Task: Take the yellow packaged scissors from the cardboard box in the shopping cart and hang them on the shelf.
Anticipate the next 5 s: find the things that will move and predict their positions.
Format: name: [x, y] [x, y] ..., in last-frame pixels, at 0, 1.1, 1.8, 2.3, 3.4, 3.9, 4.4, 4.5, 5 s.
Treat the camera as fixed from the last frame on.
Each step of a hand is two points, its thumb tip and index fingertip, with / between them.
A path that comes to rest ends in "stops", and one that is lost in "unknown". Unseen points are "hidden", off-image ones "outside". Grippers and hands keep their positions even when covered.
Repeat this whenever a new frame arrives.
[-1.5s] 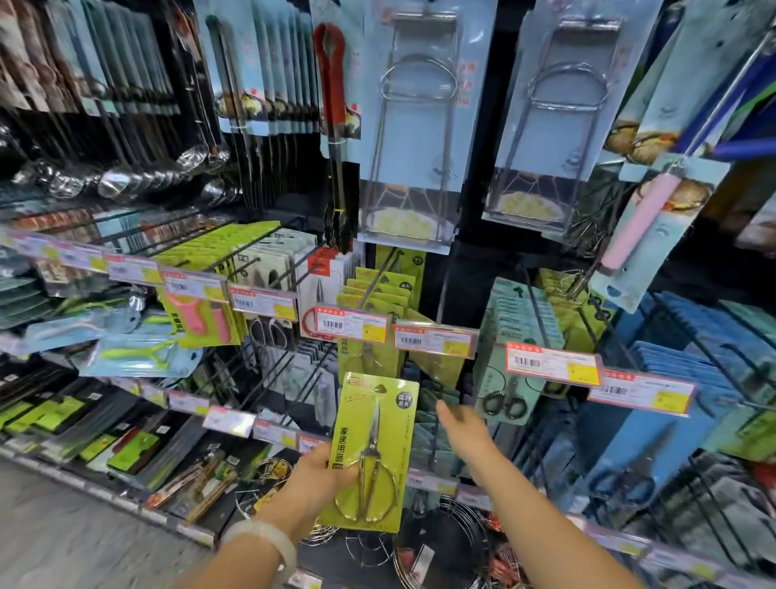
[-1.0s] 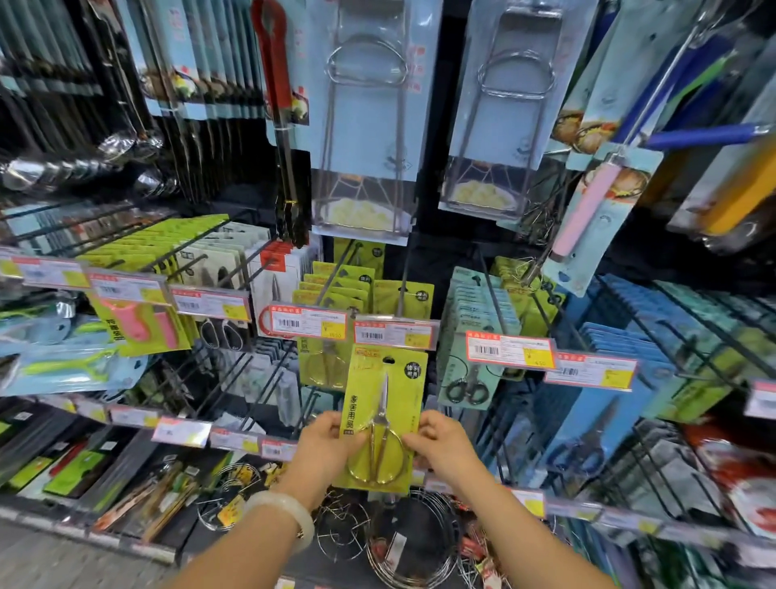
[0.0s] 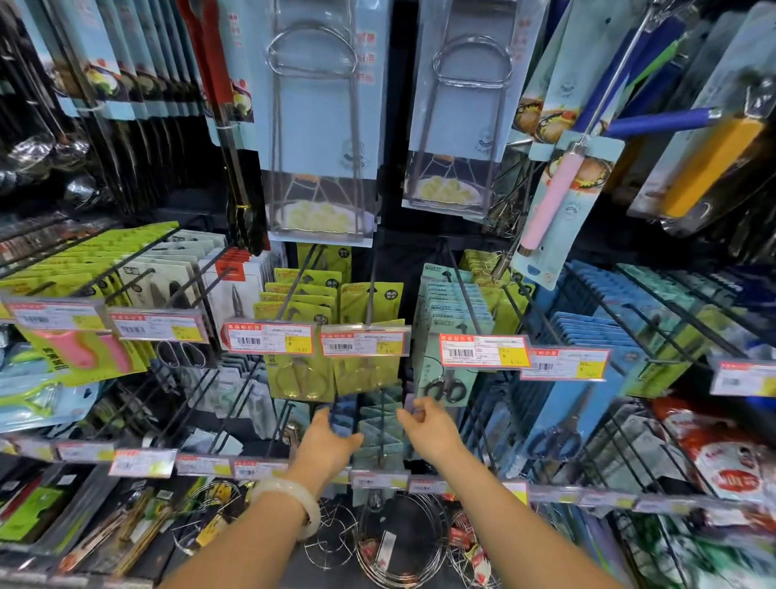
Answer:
left hand: [361, 430]/[326, 405] outside outside outside outside outside outside outside outside
right hand: [398, 405]/[411, 400] outside outside outside outside outside outside outside outside

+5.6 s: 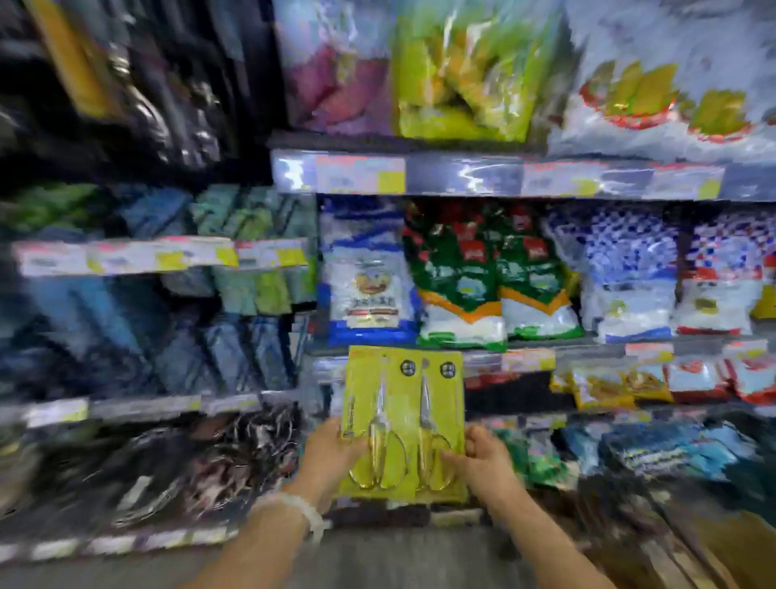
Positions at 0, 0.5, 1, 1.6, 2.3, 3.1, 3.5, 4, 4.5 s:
yellow packaged scissors: [381, 423] outside outside outside outside outside outside outside outside
yellow packaged scissors: [435, 425] outside outside outside outside outside outside outside hidden
left hand: [376, 441]/[377, 434] outside outside outside outside outside outside outside outside
right hand: [438, 457]/[442, 442] [52, 478]/[52, 453] outside outside outside outside outside outside outside

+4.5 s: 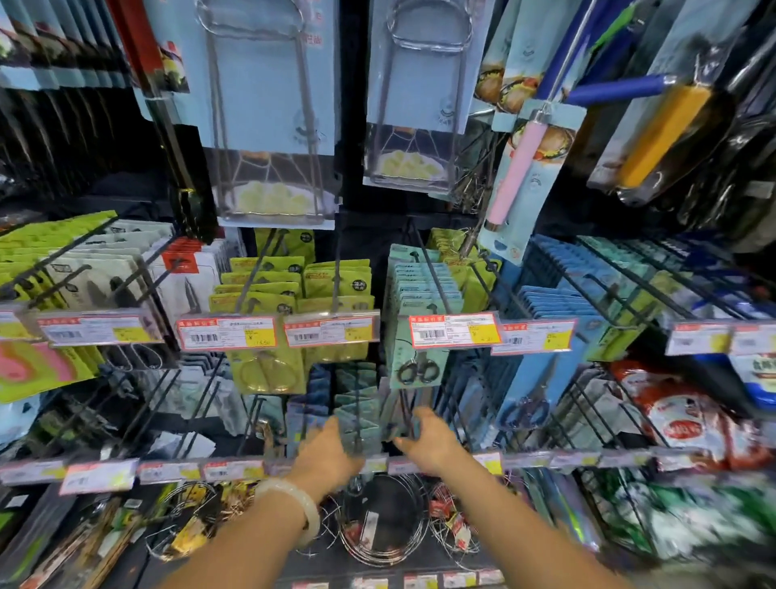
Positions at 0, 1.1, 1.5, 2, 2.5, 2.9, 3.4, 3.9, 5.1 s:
left hand: [368, 457]/[332, 412] outside outside outside outside outside outside outside outside
right hand: [394, 435]/[412, 410] outside outside outside outside outside outside outside outside

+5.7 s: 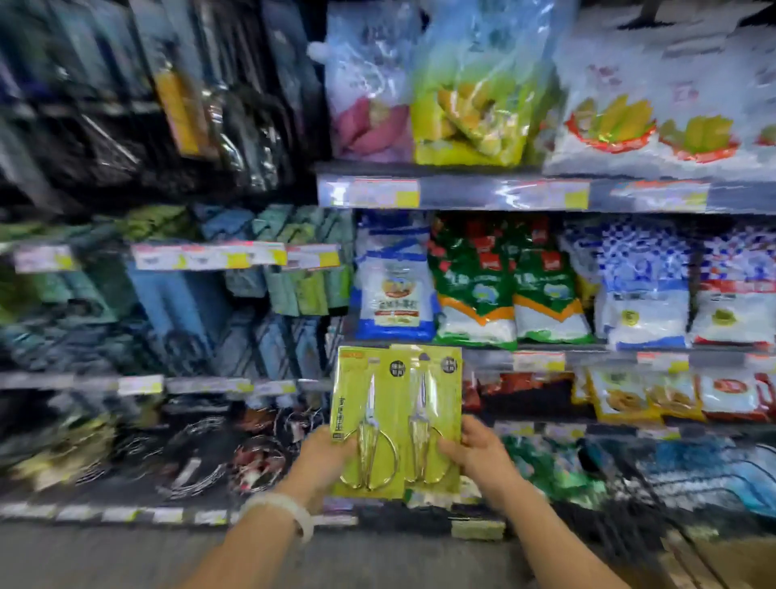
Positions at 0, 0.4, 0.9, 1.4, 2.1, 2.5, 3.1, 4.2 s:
yellow packaged scissors: [370, 421] [94, 449] outside outside outside outside outside outside
yellow packaged scissors: [429, 418] [165, 410] outside outside outside outside outside hidden
left hand: [357, 437]/[352, 436] [68, 467]/[76, 472] outside outside outside outside outside [29, 361]/[56, 336]
right hand: [436, 447]/[435, 427] [190, 431]/[183, 412] [3, 387]/outside outside outside outside outside [56, 369]/[88, 346]

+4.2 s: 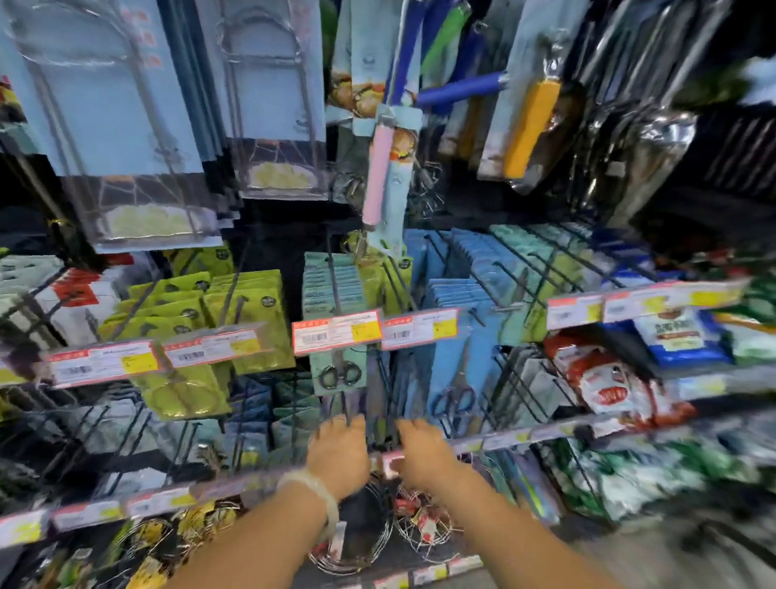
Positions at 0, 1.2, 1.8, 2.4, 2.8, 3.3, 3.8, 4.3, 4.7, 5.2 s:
left hand: [362, 457]/[356, 416] outside outside outside outside outside outside outside outside outside
right hand: [396, 460]/[400, 422] outside outside outside outside outside outside outside outside outside

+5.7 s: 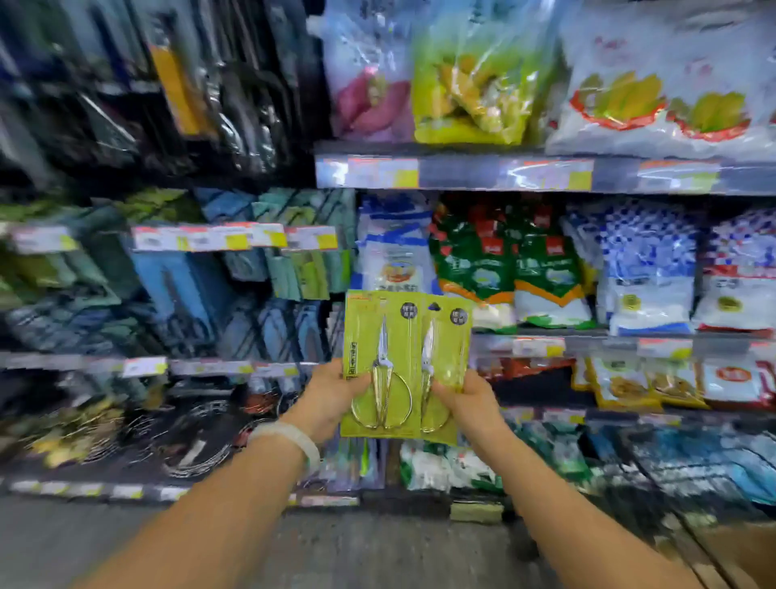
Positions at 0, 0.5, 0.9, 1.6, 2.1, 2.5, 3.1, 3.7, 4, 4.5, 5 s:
yellow packaged scissors: [382, 364] [2, 449] outside outside outside outside outside outside outside outside [6, 257]
yellow packaged scissors: [436, 369] outside outside outside outside outside outside outside outside outside hidden
left hand: [372, 378]/[375, 368] outside outside outside outside outside outside outside outside outside outside
right hand: [431, 385]/[434, 375] [83, 415]/[88, 407] outside outside outside/[1, 279] outside/[26, 280] outside outside outside outside [7, 309]/[27, 310]

